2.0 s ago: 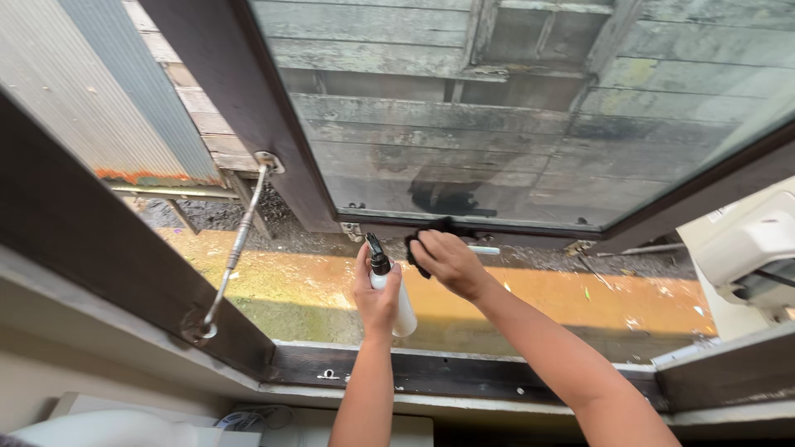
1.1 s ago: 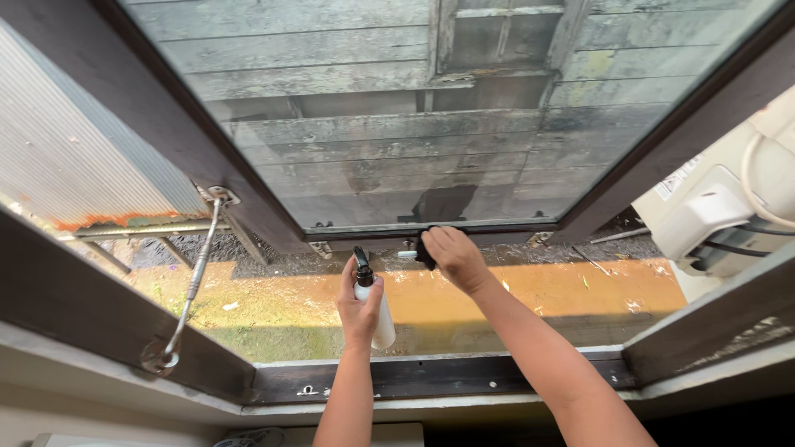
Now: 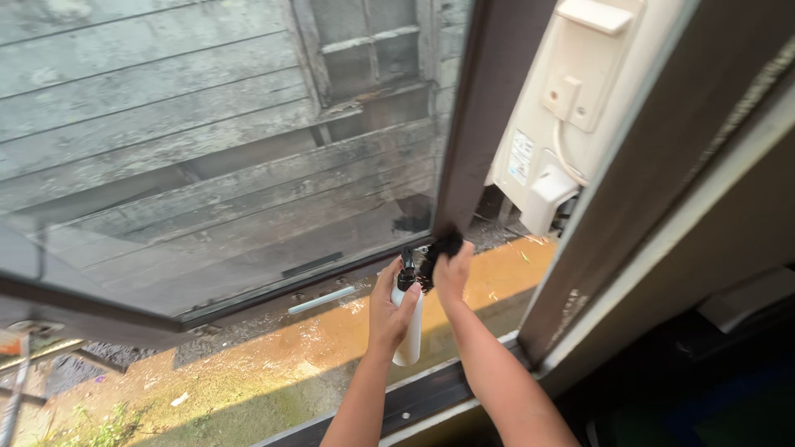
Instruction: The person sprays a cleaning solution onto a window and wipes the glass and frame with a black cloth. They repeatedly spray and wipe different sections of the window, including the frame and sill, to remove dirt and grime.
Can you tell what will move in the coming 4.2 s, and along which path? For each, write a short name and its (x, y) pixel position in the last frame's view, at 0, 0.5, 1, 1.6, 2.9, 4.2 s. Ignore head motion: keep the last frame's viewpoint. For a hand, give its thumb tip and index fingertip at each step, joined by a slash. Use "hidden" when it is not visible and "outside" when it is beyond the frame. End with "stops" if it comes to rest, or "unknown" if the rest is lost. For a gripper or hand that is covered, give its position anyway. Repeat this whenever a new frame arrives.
white spray bottle with black nozzle: (407, 310) (430, 301) (434, 290) (405, 293) (412, 299) (410, 303)
black cloth: (440, 251) (445, 251) (446, 253) (437, 251) (436, 253) (428, 265)
left hand: (417, 286)/(404, 256) (440, 274)/(428, 249) (441, 268)/(430, 244) (408, 273)/(400, 249) (415, 280)/(407, 252) (411, 283)/(398, 255)
right hand: (447, 250)/(457, 239) (438, 258)/(454, 244) (438, 261)/(455, 247) (438, 255)/(450, 239) (448, 241)/(456, 238) (429, 256)/(439, 249)

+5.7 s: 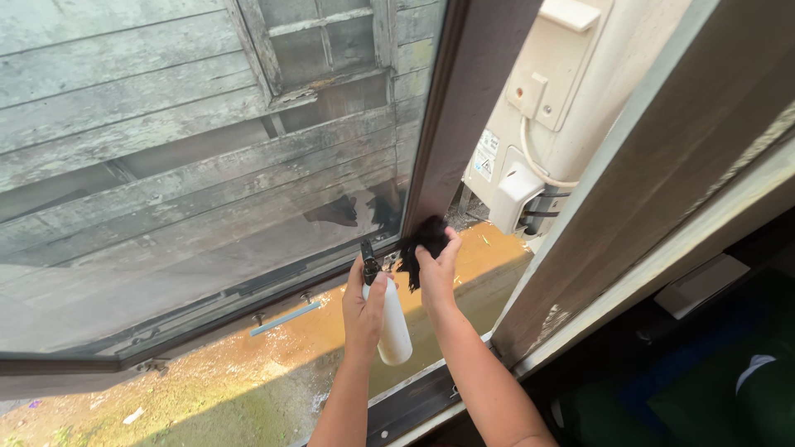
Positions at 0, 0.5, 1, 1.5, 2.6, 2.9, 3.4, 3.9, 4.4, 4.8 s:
white spray bottle with black nozzle: (385, 308) (373, 313) (375, 311) (381, 312) (373, 303) (377, 296) (379, 295) (430, 246) (381, 269) (369, 274)
black cloth: (424, 245) (418, 233) (421, 235) (432, 238) (428, 230) (429, 215) (437, 211) (448, 211) (440, 178) (425, 212)
left hand: (381, 276)/(374, 253) (371, 280)/(360, 255) (374, 281)/(359, 254) (385, 280)/(369, 249) (380, 272)/(365, 241) (381, 267)/(367, 235) (387, 265)/(373, 235) (454, 232)/(437, 207) (384, 232)/(368, 202) (396, 263)/(343, 210)
right hand: (419, 249)/(442, 229) (420, 228)/(438, 218) (429, 227)/(443, 218) (440, 223)/(458, 217) (432, 223)/(447, 211) (435, 215)/(452, 199) (447, 204)/(467, 190) (440, 227)/(446, 222) (445, 176)/(464, 166) (420, 222)/(441, 199)

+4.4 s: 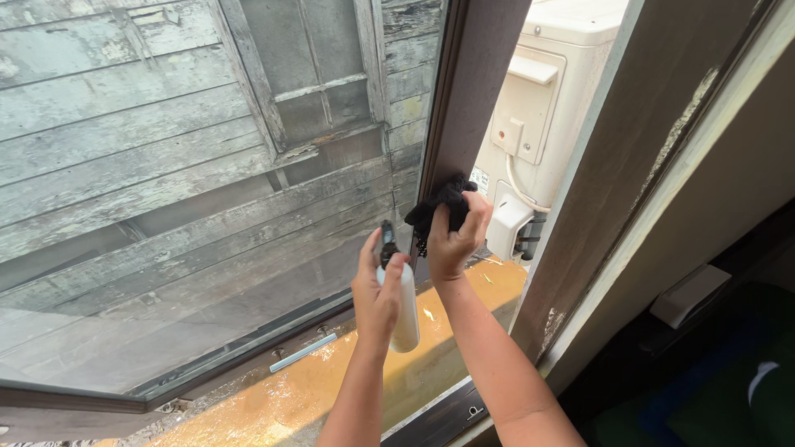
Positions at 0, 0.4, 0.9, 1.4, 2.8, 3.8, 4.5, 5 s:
white spray bottle with black nozzle: (397, 291) (387, 296) (395, 296) (376, 299) (436, 249) (388, 258) stops
black cloth: (442, 209) (431, 240) (437, 242) (436, 225) (447, 208) (450, 179) (469, 147) (460, 166)
left hand: (398, 257)/(382, 233) (410, 284)/(360, 241) (412, 298)/(354, 243) (395, 300)/(343, 250) (457, 223)/(438, 199) (401, 227)/(370, 188) (410, 224)/(379, 183) (405, 222)/(374, 182)
right hand: (446, 208)/(462, 197) (426, 250)/(444, 227) (437, 250)/(436, 230) (438, 233)/(448, 210) (424, 224)/(440, 208) (424, 179)/(446, 161) (460, 147)/(480, 128) (447, 160)/(467, 144)

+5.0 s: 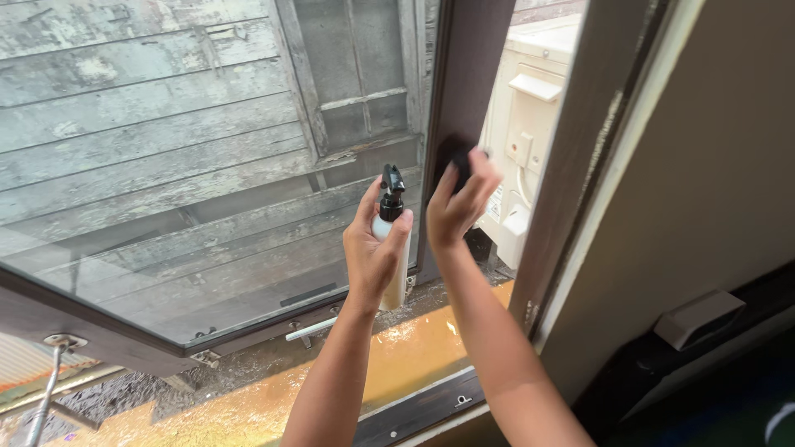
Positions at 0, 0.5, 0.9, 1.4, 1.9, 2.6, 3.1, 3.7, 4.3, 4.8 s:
white spray bottle with black nozzle: (393, 241) (390, 237) (412, 221) (444, 195) (410, 180) (391, 183) (405, 170) (429, 133) (425, 97) (412, 86)
black cloth: (463, 171) (446, 184) (470, 148) (471, 190) (469, 124) (456, 142) (499, 57) (493, 78) outside (500, 66)
left hand: (407, 214)/(383, 177) (404, 210)/(381, 173) (430, 194)/(402, 149) (477, 159)/(462, 135) (431, 146)/(409, 103) (411, 146)/(385, 106) (429, 136)/(399, 88) (468, 95)/(437, 42) (459, 32)/outside (445, 24)/outside
right hand: (453, 165)/(471, 152) (433, 187)/(443, 171) (454, 157)/(466, 141) (446, 182)/(469, 169) (446, 131)/(461, 114) (440, 144)/(460, 128) (478, 55)/(501, 37) (469, 91)/(496, 67) outside (481, 52)/(508, 37)

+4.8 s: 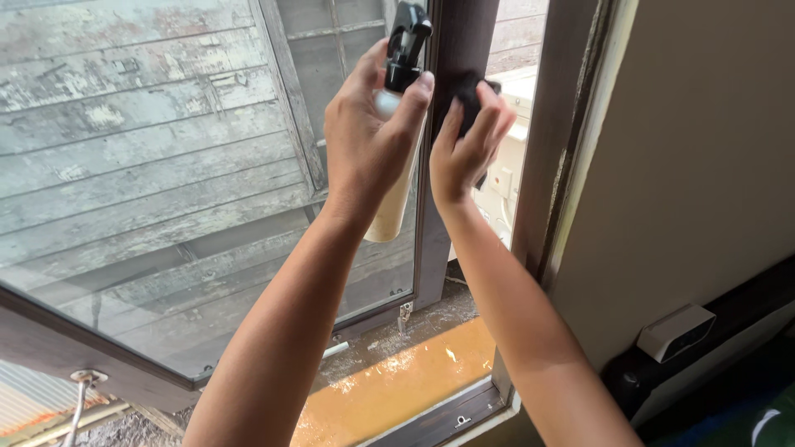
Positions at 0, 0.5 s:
left hand: (421, 81)/(391, 35) (422, 68)/(399, 20)

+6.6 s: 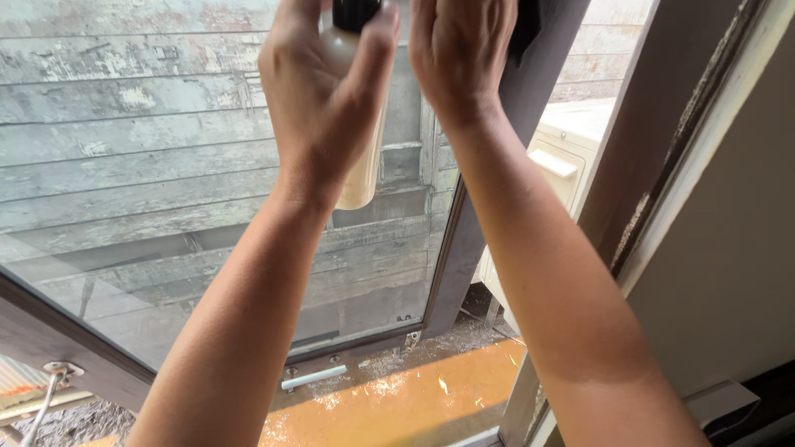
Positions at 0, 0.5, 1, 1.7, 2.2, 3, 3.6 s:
white spray bottle with black nozzle: (354, 81) (353, 161) (347, 223) (364, 308) (361, 354) (360, 395) (357, 406)
black cloth: hidden (456, 72) (421, 161) (410, 265) (406, 310) (408, 321) (409, 337)
left hand: (387, 12)/(367, 2) (373, 127)/(339, 76) (362, 203)/(331, 160) (376, 293)/(355, 259) (372, 338)/(352, 311) (366, 369)/(349, 348) (361, 377)/(344, 361)

